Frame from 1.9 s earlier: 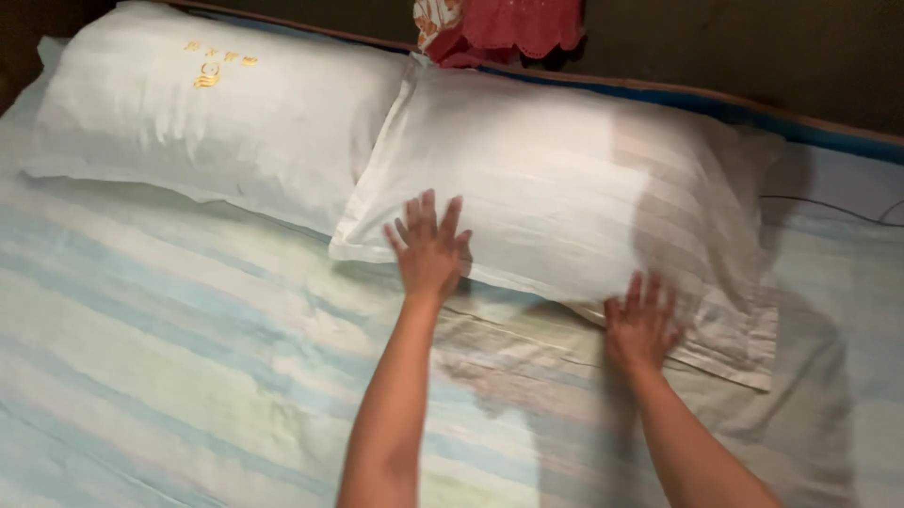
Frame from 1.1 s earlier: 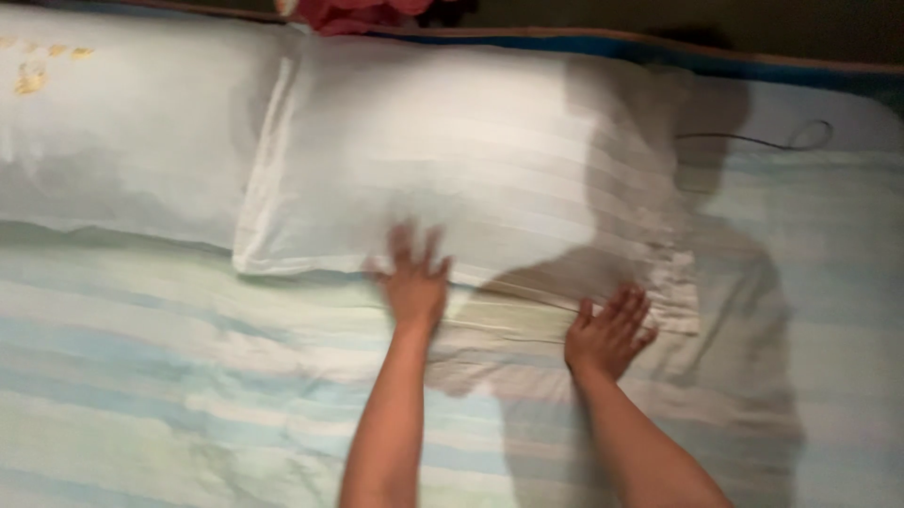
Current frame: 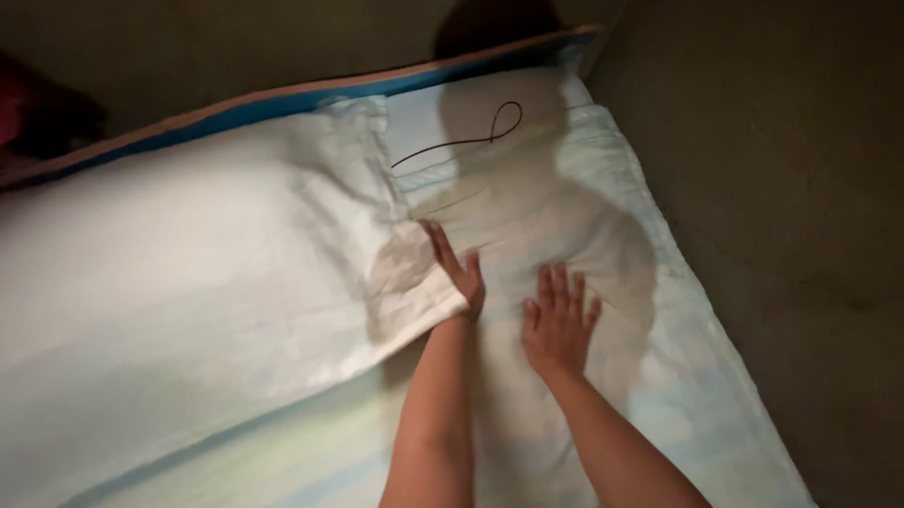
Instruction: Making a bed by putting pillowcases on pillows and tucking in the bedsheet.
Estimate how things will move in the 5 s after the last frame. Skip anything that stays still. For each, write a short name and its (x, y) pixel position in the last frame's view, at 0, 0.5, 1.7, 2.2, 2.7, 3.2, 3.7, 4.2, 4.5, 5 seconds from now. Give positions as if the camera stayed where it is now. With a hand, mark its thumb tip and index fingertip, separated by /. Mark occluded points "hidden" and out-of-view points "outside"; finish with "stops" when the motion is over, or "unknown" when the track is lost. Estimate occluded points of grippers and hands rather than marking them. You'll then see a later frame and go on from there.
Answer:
pastel striped bedsheet: (565, 381) (521, 260) (435, 262) (450, 278) (450, 278) (435, 322) (384, 353) (367, 361) (376, 356) (354, 389)
left hand: (477, 238)/(440, 214) (432, 203)/(401, 173) (353, 151)/(330, 128) (392, 195)/(366, 171) (392, 173)/(367, 153) (392, 201)/(367, 184) (451, 258)/(435, 229) (451, 271)/(433, 243) (449, 260)/(434, 232) (467, 290)/(447, 262)
right hand: (530, 306)/(546, 270) (472, 272)/(486, 234) (443, 120)/(443, 104) (469, 246)/(477, 217) (495, 255)/(504, 222) (476, 264)/(495, 229) (483, 230)/(506, 202) (566, 197)/(574, 197) (564, 247)/(580, 254) (590, 263)/(588, 259)

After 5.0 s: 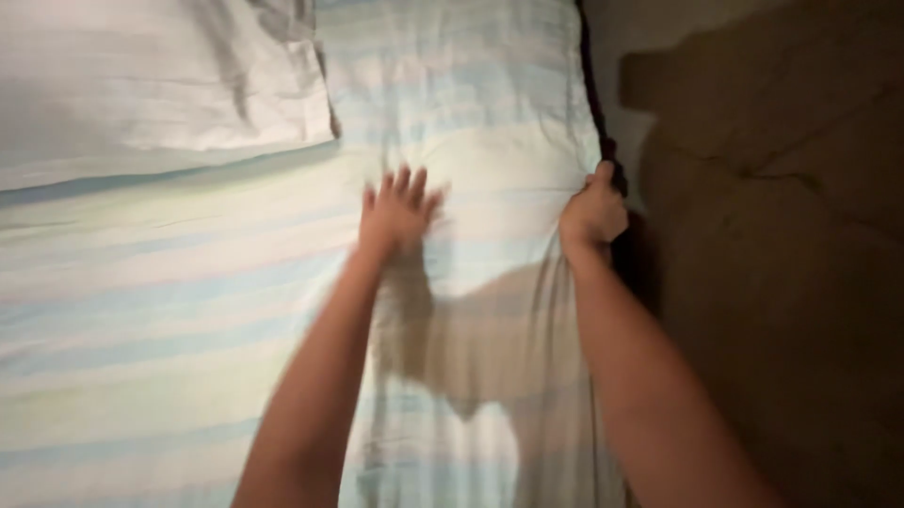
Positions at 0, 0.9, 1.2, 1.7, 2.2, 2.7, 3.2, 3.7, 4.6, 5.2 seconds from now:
pastel striped bedsheet: (304, 289) (269, 310) (277, 311) (285, 319) (264, 301) (252, 268) (263, 278) (254, 303) (267, 415) outside
left hand: (436, 200)/(421, 168) (480, 352)/(436, 297) (492, 368)/(460, 309) (442, 363)/(438, 325) (448, 388)/(417, 346) (434, 304)/(401, 270) (416, 281)/(382, 249) (414, 265)/(379, 235) (415, 388)/(384, 349) outside
right hand: (594, 182)/(593, 177) (556, 243)/(571, 235) (567, 302)/(576, 292) (562, 318)/(574, 293) (568, 348)/(575, 355) (543, 257)/(549, 259) (532, 216)/(538, 212) (540, 271)/(559, 275) (634, 351)/(647, 341) outside

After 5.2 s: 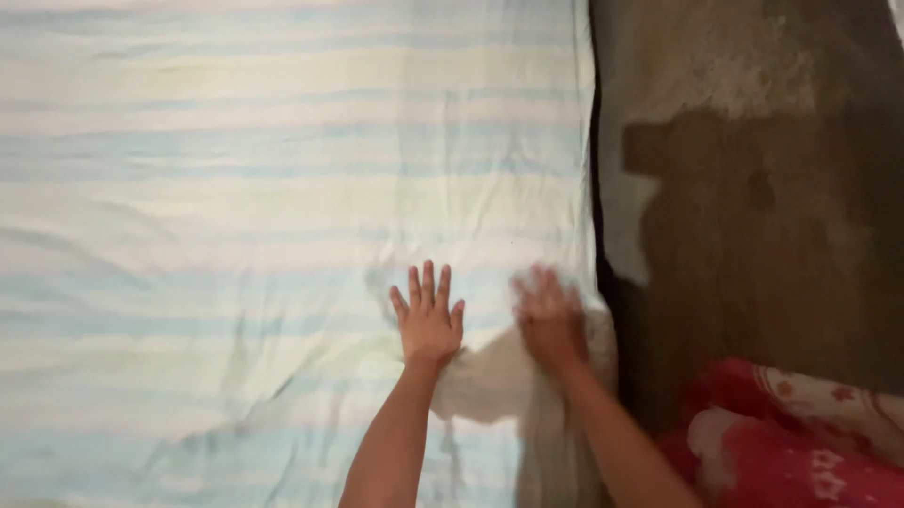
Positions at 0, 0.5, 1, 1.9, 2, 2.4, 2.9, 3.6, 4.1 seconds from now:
pastel striped bedsheet: (297, 247) (308, 299) (288, 320) (268, 333) (269, 321) (299, 333) (292, 357) (333, 344) (351, 343)
left hand: (458, 301)/(443, 265) (506, 399)/(497, 354) (434, 497)/(433, 440) (360, 505)/(386, 475) (363, 491)/(384, 464) (311, 442)/(275, 434) (260, 483)/(281, 483) (246, 455)/(238, 477) (261, 490)/(263, 493)
right hand: (524, 308)/(520, 281) (616, 338)/(615, 330) (534, 440)/(544, 410) (586, 441)/(578, 439) (595, 442)/(586, 439) (552, 441)/(539, 445) (542, 445)/(551, 430) (369, 478)/(333, 460) (393, 492)/(362, 482)

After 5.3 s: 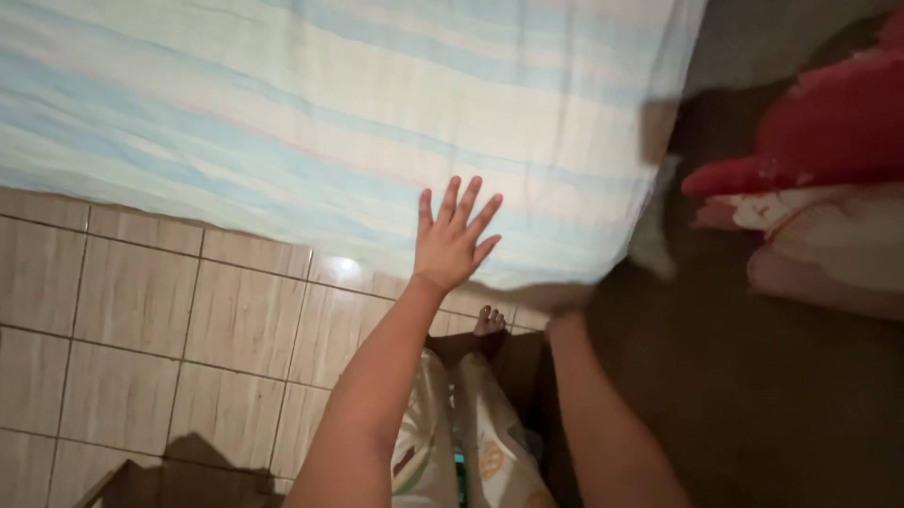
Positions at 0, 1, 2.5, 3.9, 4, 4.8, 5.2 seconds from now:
pastel striped bedsheet: (367, 120) (324, 120) (102, 31) (104, 23) (97, 22) outside outside
left hand: (495, 235)/(499, 194) (304, 194)/(275, 166) (34, 206)/(53, 209) (14, 182)/(48, 196) (18, 183)/(48, 189) outside outside
right hand: (635, 263)/(637, 254) (436, 182)/(441, 142) (155, 224)/(138, 220) (177, 216)/(181, 205) (161, 217)/(165, 208) (39, 171)/(8, 154) (14, 164)/outside

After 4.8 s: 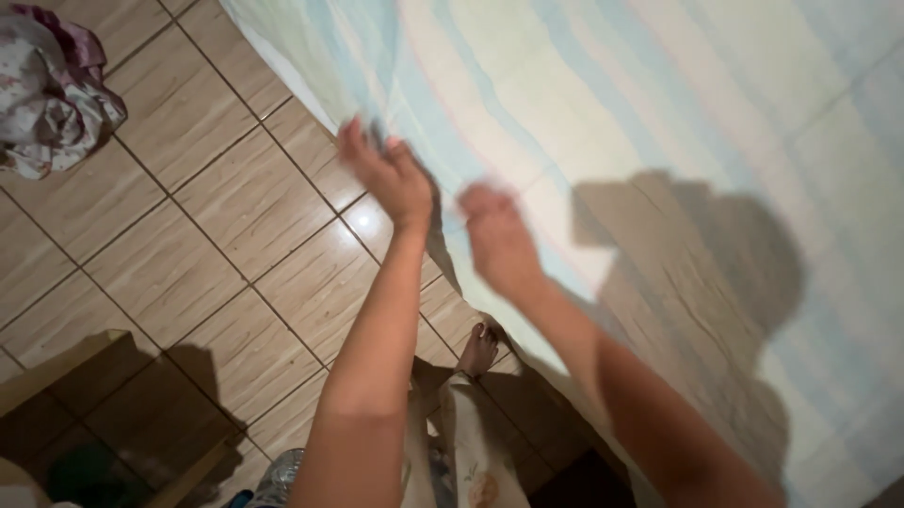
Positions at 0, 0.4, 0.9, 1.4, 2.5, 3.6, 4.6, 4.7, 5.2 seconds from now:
pastel striped bedsheet: (636, 183) (656, 138) (630, 116) (619, 102) (602, 110) (639, 77) outside outside outside
left hand: (391, 138)/(356, 118) (422, 100)/(390, 72) (361, 66)/(364, 77) (352, 77)/(347, 81) outside outside outside outside outside
right hand: (473, 234)/(463, 198) (460, 211)/(484, 159) (449, 213)/(433, 171) (423, 219)/(415, 207) (401, 205)/(415, 145) (452, 69)/(484, 21) (365, 51)/outside (369, 57)/(351, 21) (382, 54)/(367, 33)

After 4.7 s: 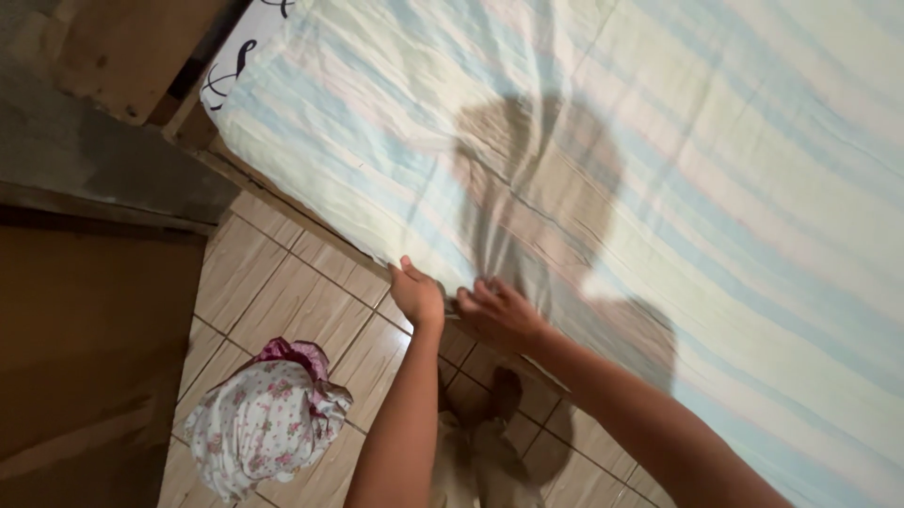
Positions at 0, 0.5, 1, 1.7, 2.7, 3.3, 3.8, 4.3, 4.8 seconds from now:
pastel striped bedsheet: (607, 190) (623, 169) (614, 164) (604, 171) (603, 159) (615, 153) (615, 153) (615, 153) (605, 140)
left hand: (405, 256)/(400, 262) (393, 250)/(397, 251) (387, 237)/(383, 245) (405, 266)/(392, 261) (402, 224)/(394, 243) (539, 208)/(527, 174) (532, 203)/(509, 170) (430, 184)/(388, 175) (341, 141)/(311, 115)
right hand: (474, 321)/(456, 309) (481, 315)/(464, 305) (457, 311)/(445, 296) (465, 331)/(454, 326) (454, 313)/(450, 274) (553, 245)/(570, 217) (624, 290)/(659, 280) (601, 251)/(634, 246) (410, 184)/(422, 149)

